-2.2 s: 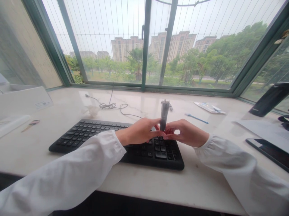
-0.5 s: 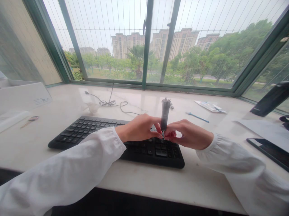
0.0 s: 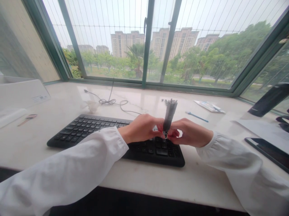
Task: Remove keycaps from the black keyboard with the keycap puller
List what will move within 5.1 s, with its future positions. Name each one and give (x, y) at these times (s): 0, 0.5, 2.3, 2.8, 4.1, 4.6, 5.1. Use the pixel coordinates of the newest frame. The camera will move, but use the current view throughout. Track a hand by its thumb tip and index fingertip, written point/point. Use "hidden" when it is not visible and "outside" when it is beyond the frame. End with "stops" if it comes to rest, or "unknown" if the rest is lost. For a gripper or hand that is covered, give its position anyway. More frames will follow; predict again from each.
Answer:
gray keycap puller with wire loops: (169, 115) (170, 115) (170, 115) (172, 117) (175, 104) (199, 101) (196, 104)
left hand: (164, 135)/(165, 131) (164, 134)/(165, 132) (159, 168)/(165, 131) (160, 169)/(164, 131) (160, 165)/(161, 127) (167, 134)/(166, 129) (168, 122)/(165, 123)
right hand: (173, 137)/(173, 139) (170, 137)/(171, 139) (161, 131)/(161, 131) (162, 131)/(162, 132) (168, 116)/(168, 123) (176, 106)/(177, 109) (175, 107)/(174, 108)

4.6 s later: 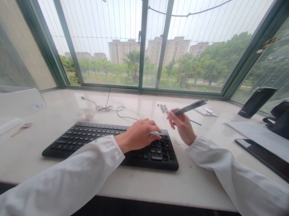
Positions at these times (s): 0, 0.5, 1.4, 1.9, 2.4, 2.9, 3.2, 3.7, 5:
gray keycap puller with wire loops: (189, 107) (187, 110) (184, 133) (186, 134) (183, 133) (176, 134) (176, 125) (170, 128) (168, 130)
small black keycap: hidden hidden (157, 127) (158, 123) (157, 124) (154, 125) (148, 113) (156, 104) (157, 106)
left hand: (162, 139)/(161, 134) (162, 128)/(159, 128) (157, 124)/(157, 129) (159, 127)/(157, 123) (157, 126)/(155, 124) (153, 127)/(152, 125) (149, 114)/(147, 113) (156, 105)/(154, 104) (157, 106)/(155, 105)
right hand: (169, 112)/(170, 115) (168, 113)/(168, 114) (161, 128)/(158, 125) (162, 126)/(159, 123) (162, 125)/(159, 124) (160, 126)/(158, 125) (164, 118)/(162, 119) (163, 124)/(160, 125) (161, 125)/(159, 126)

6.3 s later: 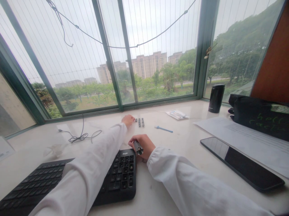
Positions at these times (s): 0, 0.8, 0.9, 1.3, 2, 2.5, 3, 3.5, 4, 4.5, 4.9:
gray keycap puller with wire loops: (138, 147) (143, 138) (144, 139) (146, 136) (134, 129) (126, 137) (125, 139) (128, 139) (131, 139) (135, 144) (134, 143)
left hand: (135, 120)/(133, 120) (127, 123)/(126, 127) (123, 131)/(122, 134) (112, 143)/(110, 144) (108, 210)/(124, 155) (109, 208)/(124, 154) (110, 206)/(123, 157) (111, 202)/(123, 154) (117, 155)/(121, 153) (118, 155)/(120, 158) (121, 157)/(123, 158)
right hand: (130, 144)/(129, 146) (129, 140)/(134, 140) (131, 138)/(134, 137) (129, 136)/(129, 134) (121, 142)/(125, 143) (117, 154)/(124, 154) (116, 156)/(122, 158) (117, 157)/(123, 158) (118, 156)/(127, 158) (118, 156)/(128, 159) (115, 160)/(126, 160)

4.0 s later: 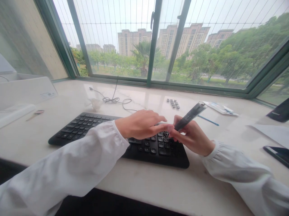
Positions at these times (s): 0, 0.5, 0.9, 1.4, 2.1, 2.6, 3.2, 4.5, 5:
gray keycap puller with wire loops: (189, 117) (193, 123) (191, 122) (184, 117) (174, 112) (162, 111) (164, 112) (167, 111) (163, 112)
left hand: (172, 129)/(165, 128) (163, 128)/(162, 132) (167, 132)/(167, 133) (165, 134)/(168, 137) (168, 133)/(164, 135) (165, 134)/(159, 135) (163, 135)/(162, 136) (170, 134)/(165, 135) (164, 134)/(161, 136)
right hand: (168, 129)/(176, 134) (167, 129)/(180, 136) (166, 133)/(176, 136) (169, 133)/(172, 136) (166, 129)/(167, 130) (161, 128)/(161, 122) (164, 131)/(164, 125) (169, 129)/(169, 125) (166, 127)/(165, 123)

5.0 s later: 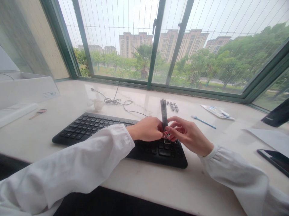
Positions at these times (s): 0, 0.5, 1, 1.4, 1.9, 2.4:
gray keycap puller with wire loops: (164, 113) (168, 113) (170, 114) (169, 115) (173, 119) (176, 122)
right hand: (166, 128)/(165, 125) (169, 128)/(169, 126) (170, 129)/(170, 127) (167, 138)/(167, 128) (168, 141)/(167, 130) (169, 139)/(168, 131)

